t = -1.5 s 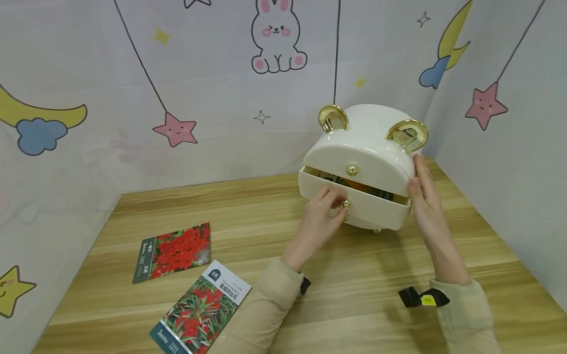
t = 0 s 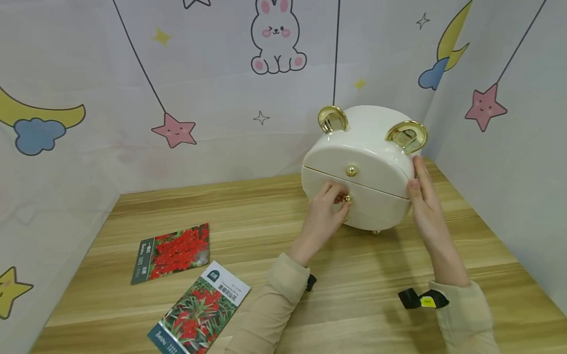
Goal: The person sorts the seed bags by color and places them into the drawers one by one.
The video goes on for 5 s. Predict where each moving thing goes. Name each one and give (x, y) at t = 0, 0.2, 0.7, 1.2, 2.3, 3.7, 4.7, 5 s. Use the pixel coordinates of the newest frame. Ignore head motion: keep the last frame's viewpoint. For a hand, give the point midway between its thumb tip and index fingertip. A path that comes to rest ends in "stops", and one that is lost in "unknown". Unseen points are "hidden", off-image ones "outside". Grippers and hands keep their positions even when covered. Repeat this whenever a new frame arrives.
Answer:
left hand: (343, 198) (343, 197) (342, 196) (338, 199) (333, 216) (339, 219) (336, 224) (336, 227)

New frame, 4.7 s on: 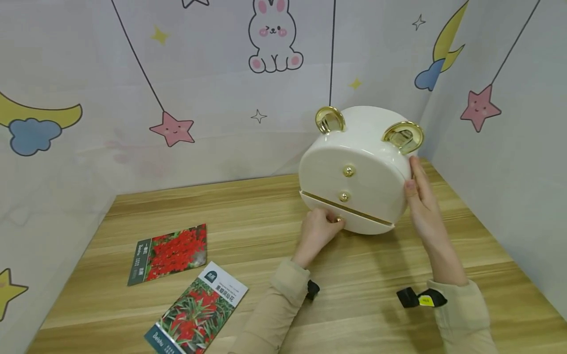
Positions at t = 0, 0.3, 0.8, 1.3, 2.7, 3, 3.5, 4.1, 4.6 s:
white bottom drawer with gold knob: (348, 218) (347, 219) (346, 220) (344, 223) (341, 229) (341, 231) (340, 234) (338, 236) (338, 238)
left hand: (334, 224) (333, 226) (331, 231) (328, 237) (320, 250) (318, 253) (316, 256) (313, 260) (312, 265)

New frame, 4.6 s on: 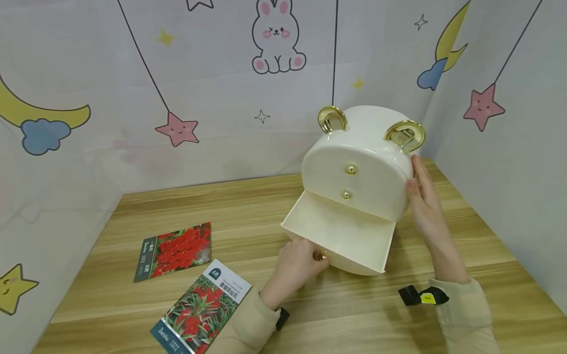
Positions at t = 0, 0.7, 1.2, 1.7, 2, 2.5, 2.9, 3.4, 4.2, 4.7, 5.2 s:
left hand: (315, 263) (314, 266) (316, 267) (308, 277) (300, 283) (284, 297) (274, 309) (266, 327) (231, 315) (218, 318) (214, 321)

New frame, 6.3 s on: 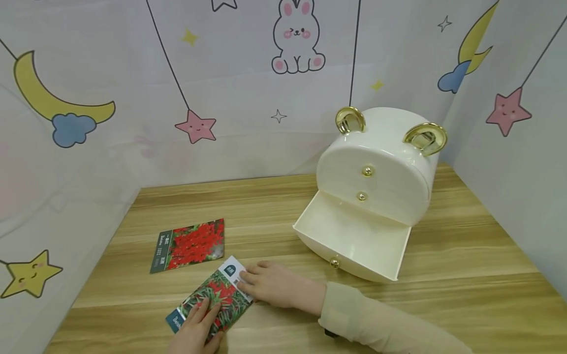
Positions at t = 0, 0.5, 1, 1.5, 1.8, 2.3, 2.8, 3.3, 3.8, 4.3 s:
red flower seed packet with white top: (213, 300) (211, 297) (210, 295) (211, 294) (214, 292) (221, 288) (227, 286) (237, 281) (248, 275) (263, 268)
left hand: (221, 318) (216, 312) (209, 317) (202, 311) (202, 305) (200, 302) (203, 307) (209, 303) (217, 298) (232, 291)
right hand: (241, 289) (246, 285) (247, 281) (243, 277) (247, 275) (252, 274) (260, 277) (271, 276) (283, 270) (298, 266)

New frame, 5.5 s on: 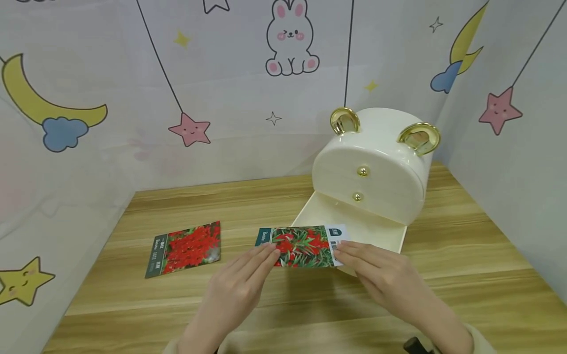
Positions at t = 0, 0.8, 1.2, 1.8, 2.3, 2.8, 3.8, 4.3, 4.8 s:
red flower seed packet with white top: (302, 247) (321, 230) (328, 228) (337, 225) (345, 225) (351, 226) stops
left hand: (268, 257) (288, 228) (294, 223) (301, 220) (309, 218) (316, 219) (324, 227) (324, 230) (321, 238)
right hand: (337, 260) (349, 252) (352, 250) (358, 248) (365, 247) (368, 244) (366, 248) stops

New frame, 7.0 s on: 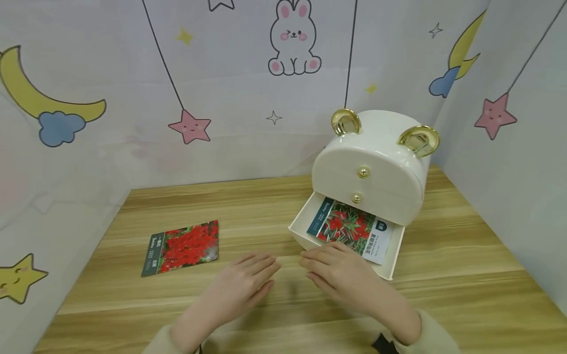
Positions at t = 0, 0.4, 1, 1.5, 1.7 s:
left hand: (273, 273) (260, 278) (237, 278) (218, 269) (210, 269)
right hand: (300, 268) (285, 276) (263, 273) (246, 268) (239, 269)

